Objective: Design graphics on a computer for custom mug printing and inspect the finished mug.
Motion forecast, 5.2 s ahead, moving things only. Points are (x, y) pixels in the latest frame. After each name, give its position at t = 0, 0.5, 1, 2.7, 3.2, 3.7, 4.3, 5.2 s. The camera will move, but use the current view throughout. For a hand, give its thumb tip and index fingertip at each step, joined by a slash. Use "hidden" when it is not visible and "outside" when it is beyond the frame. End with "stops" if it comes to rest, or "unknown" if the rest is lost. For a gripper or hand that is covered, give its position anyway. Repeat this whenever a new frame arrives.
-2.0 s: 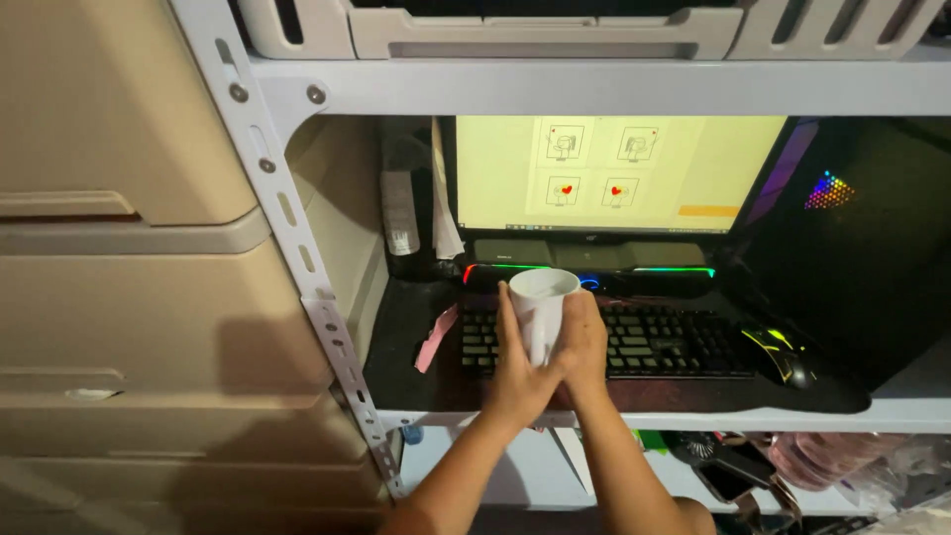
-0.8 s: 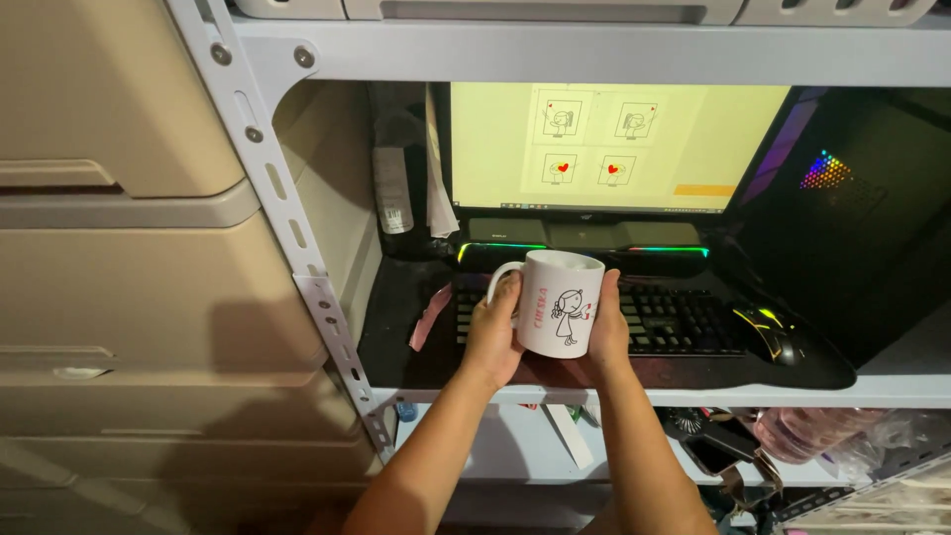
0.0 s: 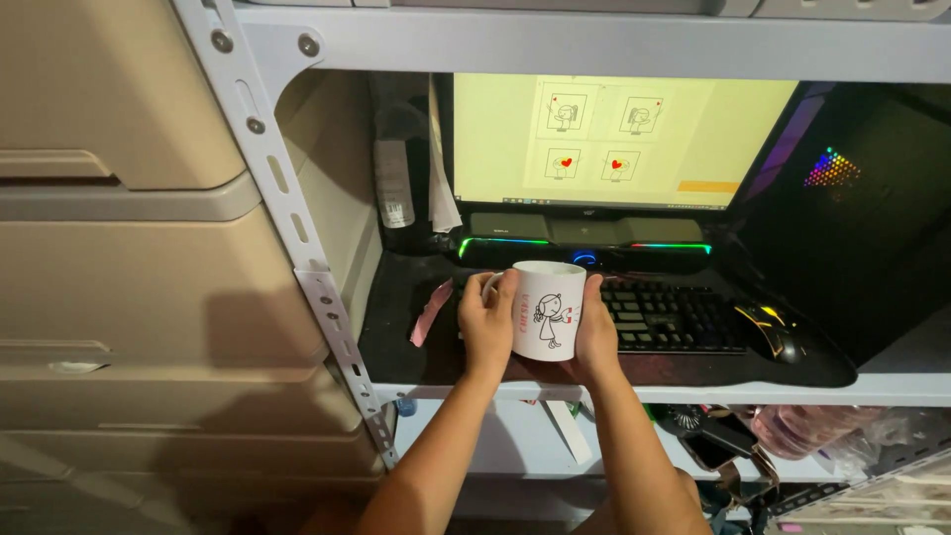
white printed mug: (547, 311) (535, 310) (524, 304) hidden outside outside hidden hidden
left hand: (514, 271)/(504, 281) (493, 268)/(503, 288) (500, 257)/(532, 281) (499, 332)/(466, 290) (488, 333)/(465, 294) stops
right hand: (596, 269)/(561, 300) (581, 294)/(571, 258) (512, 328)/(568, 263) unknown

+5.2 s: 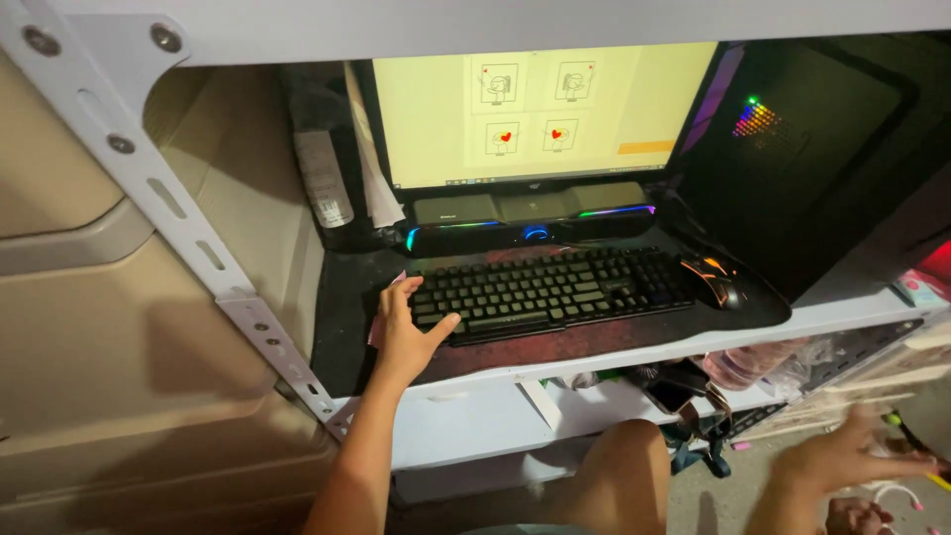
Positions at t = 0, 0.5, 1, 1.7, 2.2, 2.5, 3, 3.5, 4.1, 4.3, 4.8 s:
right hand: (862, 408)/(922, 454) (693, 278)/(706, 251) (695, 285)/(701, 260) stops

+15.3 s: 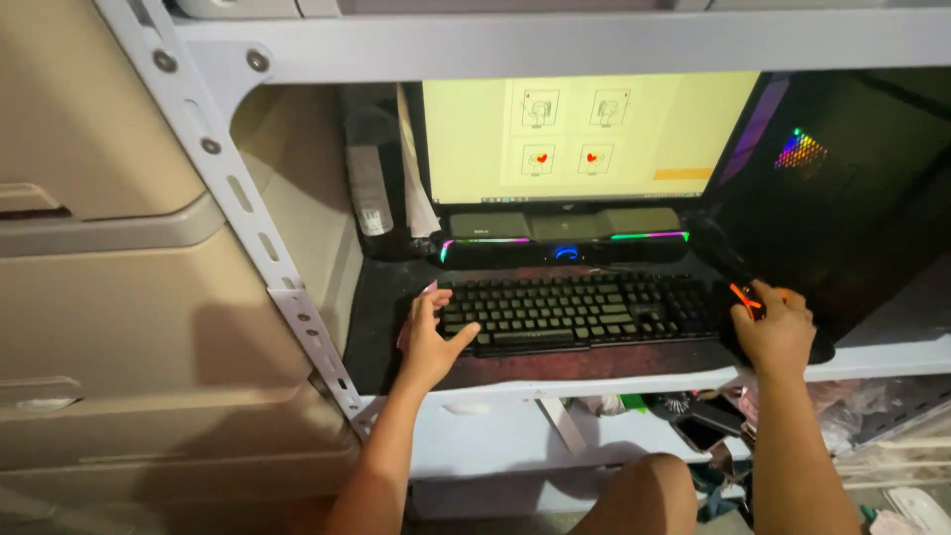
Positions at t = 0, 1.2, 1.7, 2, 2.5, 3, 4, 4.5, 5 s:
right hand: (739, 308)/(754, 281) (735, 317)/(743, 292) stops

